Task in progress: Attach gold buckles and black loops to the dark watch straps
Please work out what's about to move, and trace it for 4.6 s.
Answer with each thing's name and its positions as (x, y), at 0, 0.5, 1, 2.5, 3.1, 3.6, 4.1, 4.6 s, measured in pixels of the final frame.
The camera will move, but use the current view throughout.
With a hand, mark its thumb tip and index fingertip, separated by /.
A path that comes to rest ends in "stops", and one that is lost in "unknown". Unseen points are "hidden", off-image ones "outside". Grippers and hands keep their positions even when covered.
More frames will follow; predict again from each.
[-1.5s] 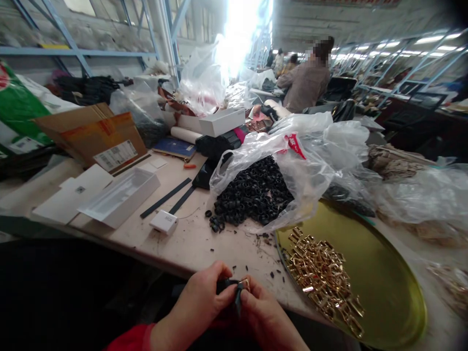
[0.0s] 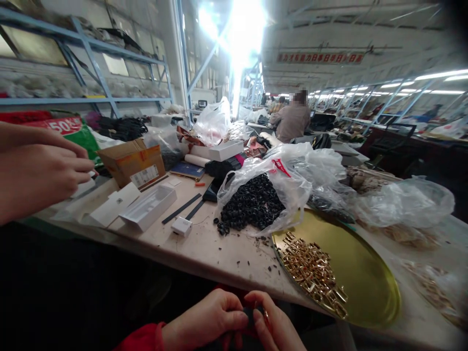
dark watch strap with gold buckle: (249, 316) (241, 270) (228, 255) stops
dark watch strap: (195, 210) (195, 210) (199, 201) (235, 252) (232, 251) (229, 269) (240, 250) (214, 271)
small black loop: hidden hidden hidden hidden hidden (257, 225) (251, 252) hidden
left hand: (245, 324)/(242, 337) (245, 275)/(244, 287) (198, 203)/(194, 205) (225, 249)/(223, 250) (237, 241)/(243, 245) (234, 251)/(244, 254) (242, 251)/(243, 257) (213, 272)/(215, 282)

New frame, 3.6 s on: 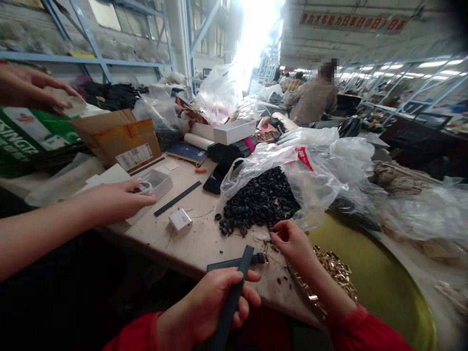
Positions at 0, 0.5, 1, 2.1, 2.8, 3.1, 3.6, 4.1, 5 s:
dark watch strap: (234, 292) (250, 272) (214, 305) (255, 294) (261, 268) (267, 283) (260, 299) (245, 282) (255, 301)
small black loop: (271, 233) (266, 277) hidden (270, 288) hidden hidden hidden hidden hidden
gold buckle: hidden hidden hidden hidden hidden (301, 241) (268, 312) (260, 301) (250, 302)
left hand: (243, 275)/(256, 278) (254, 276)/(254, 281) (215, 310)/(216, 319) (250, 304)/(255, 290) (264, 272)/(256, 285) (266, 293)/(260, 302) (269, 315)/(268, 308) (252, 295)/(255, 294) (252, 314)/(249, 326)
right hand: (271, 234)/(273, 231) (274, 279)/(275, 276) (228, 328)/(220, 319) (260, 295)/(263, 272) (302, 244)/(301, 247) (305, 245)/(308, 244) (267, 317)/(263, 317) (257, 322)/(256, 288) (258, 305)/(253, 296)

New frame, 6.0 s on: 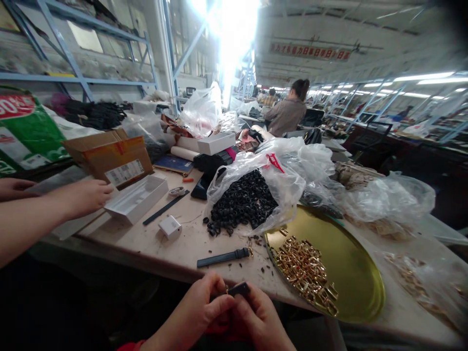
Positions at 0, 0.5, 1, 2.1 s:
dark watch strap: (231, 292) (224, 233) (232, 257) (230, 310)
gold buckle: (226, 290) (216, 235) hidden (243, 303)
small black loop: hidden hidden (240, 256) (238, 308)
left hand: (235, 297)/(226, 298) (227, 231)/(223, 239) (235, 264)/(232, 273) (238, 312)/(228, 310)
right hand: (237, 293)/(236, 302) (245, 218)/(241, 220) (242, 257)/(240, 256) (244, 313)/(239, 316)

